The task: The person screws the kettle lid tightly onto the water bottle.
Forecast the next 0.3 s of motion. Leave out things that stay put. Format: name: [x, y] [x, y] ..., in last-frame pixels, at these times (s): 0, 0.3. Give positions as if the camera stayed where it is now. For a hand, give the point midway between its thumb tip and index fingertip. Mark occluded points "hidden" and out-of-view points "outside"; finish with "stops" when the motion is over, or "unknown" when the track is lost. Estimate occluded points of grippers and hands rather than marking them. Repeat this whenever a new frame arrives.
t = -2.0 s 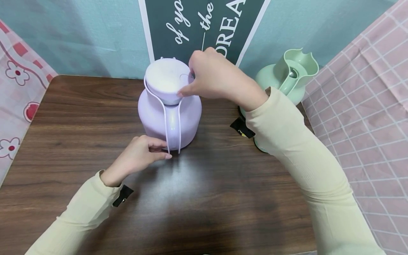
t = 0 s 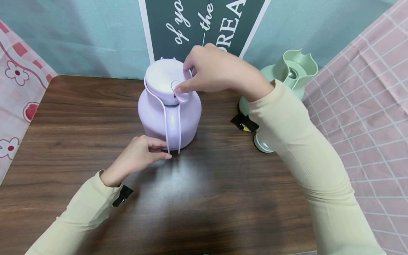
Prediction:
right hand: [189, 87] [189, 79]

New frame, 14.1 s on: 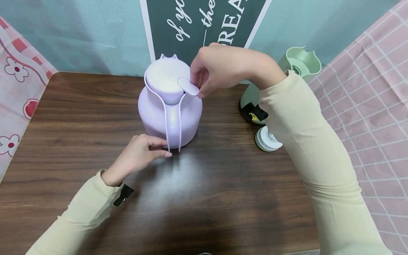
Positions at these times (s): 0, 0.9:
right hand: [203, 92] [191, 79]

